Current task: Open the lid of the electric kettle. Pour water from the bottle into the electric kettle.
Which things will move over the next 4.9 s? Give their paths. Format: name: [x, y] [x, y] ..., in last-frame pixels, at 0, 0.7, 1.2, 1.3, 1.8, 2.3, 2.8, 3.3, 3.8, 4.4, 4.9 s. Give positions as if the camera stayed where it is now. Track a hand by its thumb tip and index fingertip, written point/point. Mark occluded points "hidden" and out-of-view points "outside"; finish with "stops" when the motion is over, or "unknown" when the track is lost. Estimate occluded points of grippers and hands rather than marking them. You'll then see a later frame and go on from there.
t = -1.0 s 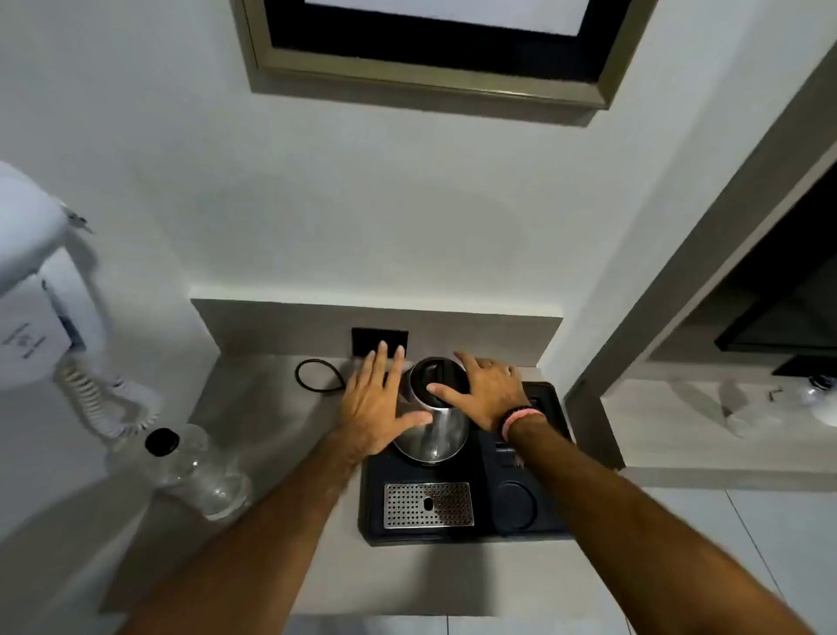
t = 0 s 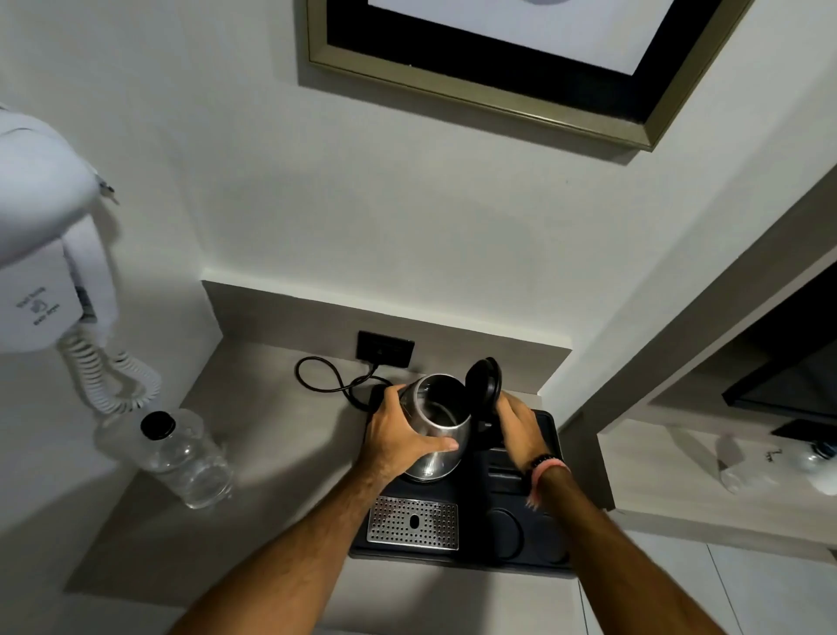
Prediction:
steel electric kettle with black lid: [435, 426] [344, 414] [300, 432] stops
clear plastic water bottle: [184, 460] [184, 460] [184, 460] [184, 460] [184, 460] [184, 460] [184, 460] [184, 460] [191, 443] [217, 442] [224, 439]
black bottle cap: [158, 424] [158, 424] [158, 424] [158, 424] [158, 424] [143, 426] [224, 462] [249, 532] stops
left hand: [459, 450]/[407, 391] [366, 433]/[311, 385] [313, 451]/[259, 413] [313, 450]/[254, 409] [176, 412]/[142, 390] [196, 424]/[155, 421] [260, 468]/[229, 456] [269, 541]/[234, 534] [238, 440]/[183, 409] [242, 478]/[229, 415] [240, 473]/[236, 417]
right hand: [489, 388]/[474, 408] [389, 363]/[382, 385] [328, 382]/[331, 405] [330, 382]/[333, 404] [331, 385]/[345, 347] [332, 388]/[343, 355] stops

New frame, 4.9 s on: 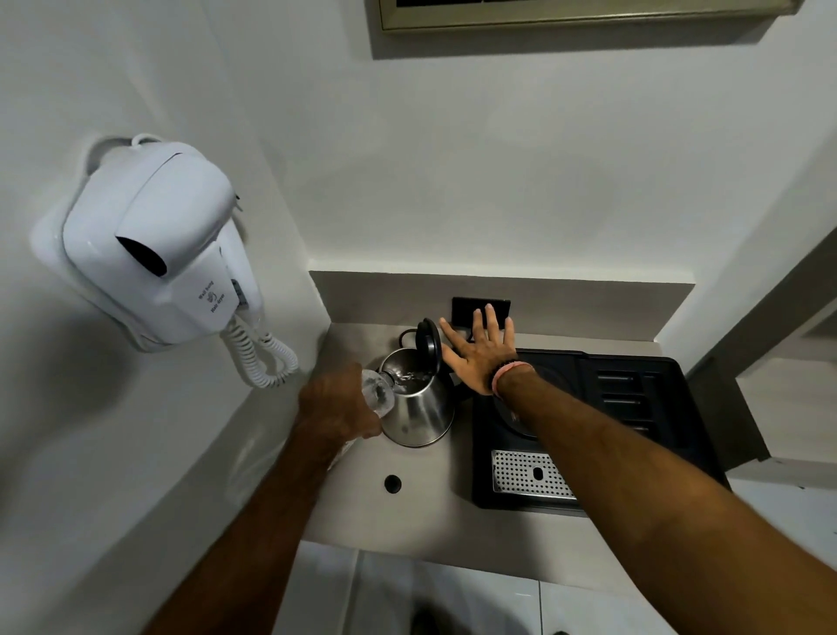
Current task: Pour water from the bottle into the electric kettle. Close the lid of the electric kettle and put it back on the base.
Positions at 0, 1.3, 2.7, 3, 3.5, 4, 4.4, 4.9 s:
clear plastic water bottle: [358, 399] [316, 414] [320, 421] stops
black bottle cap: [392, 483] [392, 483] [305, 381] [298, 385] stops
left hand: [375, 429]/[362, 382] [349, 407]/[297, 395] [320, 381]/[306, 377] [311, 385]/[302, 381] [305, 381]/[291, 371] [417, 376]/[369, 335] [430, 387]/[388, 356] [442, 410]/[386, 362]
right hand: [442, 347]/[446, 318] [442, 349]/[446, 321] [443, 351]/[445, 326] [441, 350]/[444, 325] [408, 358]/[428, 323] [422, 356]/[434, 317] [433, 371]/[444, 326] [448, 377]/[452, 358]

